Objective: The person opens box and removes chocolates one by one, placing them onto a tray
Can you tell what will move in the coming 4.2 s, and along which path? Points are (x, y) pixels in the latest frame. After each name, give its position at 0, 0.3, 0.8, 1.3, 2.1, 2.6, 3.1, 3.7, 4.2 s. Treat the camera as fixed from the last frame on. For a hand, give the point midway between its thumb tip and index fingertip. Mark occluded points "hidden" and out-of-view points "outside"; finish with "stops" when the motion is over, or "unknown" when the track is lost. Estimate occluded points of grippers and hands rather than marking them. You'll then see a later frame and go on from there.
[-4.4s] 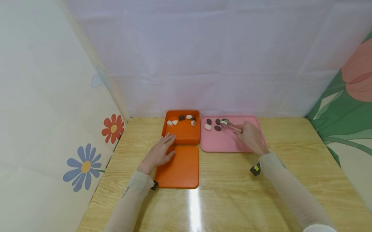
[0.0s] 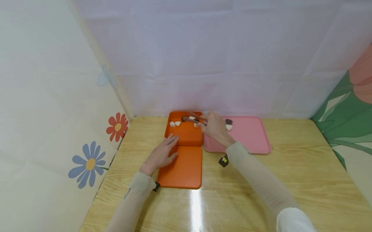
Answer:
brown tongs: (195, 119) (194, 119) (190, 121) stops
right hand: (191, 122) (189, 123) (186, 123) (185, 123) (183, 124) (183, 125) (183, 129) (184, 129) (185, 126)

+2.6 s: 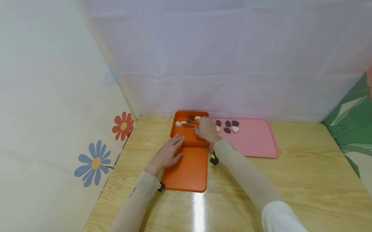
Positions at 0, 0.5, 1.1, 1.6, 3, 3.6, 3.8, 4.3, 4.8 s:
brown tongs: (192, 123) (192, 123) (192, 124) (194, 122) (215, 121) (224, 128) (224, 130) (226, 136) (227, 139)
white chocolate: (183, 122) (183, 122) (185, 122) (187, 120) (206, 116) (214, 123) (216, 125) (217, 131) (217, 133)
right hand: (188, 126) (188, 130) (189, 130) (190, 127) (212, 126) (219, 131) (222, 133) (223, 139) (222, 143)

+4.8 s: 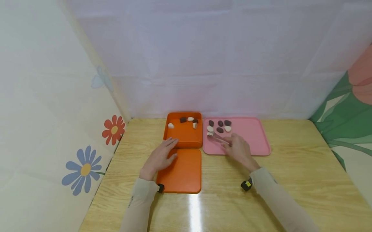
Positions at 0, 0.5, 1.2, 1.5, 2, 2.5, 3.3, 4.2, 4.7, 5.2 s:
brown tongs: (220, 139) (220, 139) (212, 128) (204, 124) (194, 120) (190, 121) (181, 123) (179, 125) stops
right hand: (215, 143) (216, 142) (207, 130) (199, 126) (190, 124) (185, 123) (176, 125) stops

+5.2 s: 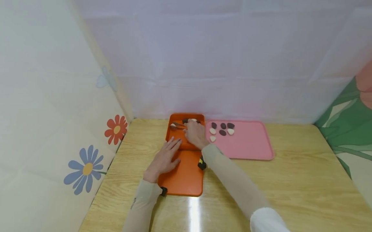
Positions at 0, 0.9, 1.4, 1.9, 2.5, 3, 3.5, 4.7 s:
brown tongs: (181, 127) (189, 124) (198, 126) (202, 130) (207, 134) (214, 136) (221, 136) (231, 140)
white chocolate: (173, 125) (180, 122) (187, 122) (191, 126) (196, 128) (203, 131) (209, 130) (219, 135)
right hand: (177, 127) (185, 125) (195, 128) (199, 134) (204, 137) (212, 140) (218, 140) (229, 143)

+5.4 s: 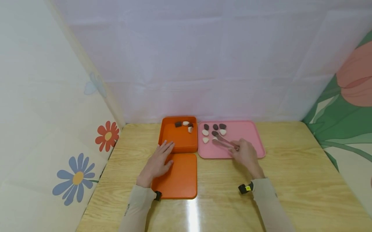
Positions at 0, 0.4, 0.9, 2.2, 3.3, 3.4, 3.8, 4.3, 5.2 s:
brown tongs: (225, 142) (225, 142) (225, 142) (221, 135) (201, 130) (200, 129) (196, 126) (189, 124) (184, 123)
right hand: (224, 146) (224, 146) (223, 146) (217, 141) (198, 134) (196, 132) (191, 128) (184, 126) (181, 126)

